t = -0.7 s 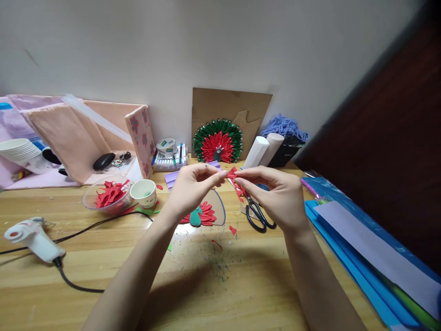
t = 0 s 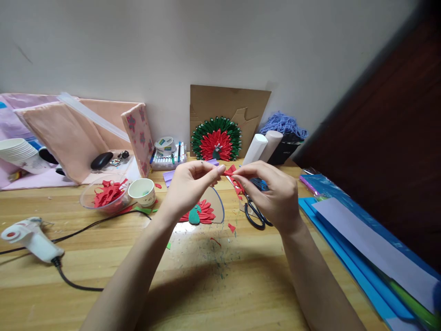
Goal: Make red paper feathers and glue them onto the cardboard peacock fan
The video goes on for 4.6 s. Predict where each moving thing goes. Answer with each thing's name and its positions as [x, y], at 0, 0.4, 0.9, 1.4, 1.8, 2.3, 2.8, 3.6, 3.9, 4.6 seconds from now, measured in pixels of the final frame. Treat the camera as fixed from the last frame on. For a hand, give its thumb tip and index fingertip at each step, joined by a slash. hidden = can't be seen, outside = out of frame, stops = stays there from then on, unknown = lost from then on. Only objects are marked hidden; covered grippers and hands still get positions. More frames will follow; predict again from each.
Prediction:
small red paper feather: [228, 172] [232, 172] [228, 173] [228, 171] [228, 172] [224, 169] [224, 170] [223, 174] [222, 174] [218, 171]
left hand: [228, 168]/[223, 179] [235, 171]/[226, 178] [230, 172]/[228, 175] [229, 168]/[222, 174] [232, 170]/[222, 172] [231, 169]/[224, 167] [222, 165]/[218, 163] [224, 174]/[222, 170] [225, 173]/[221, 173] [227, 168]/[223, 174]
right hand: [237, 177]/[235, 178] [240, 178]/[235, 177] [239, 181]/[233, 180] [236, 178]/[233, 178] [231, 181]/[232, 174] [231, 177]/[231, 176] [230, 176]/[231, 177] [227, 180]/[227, 178] stops

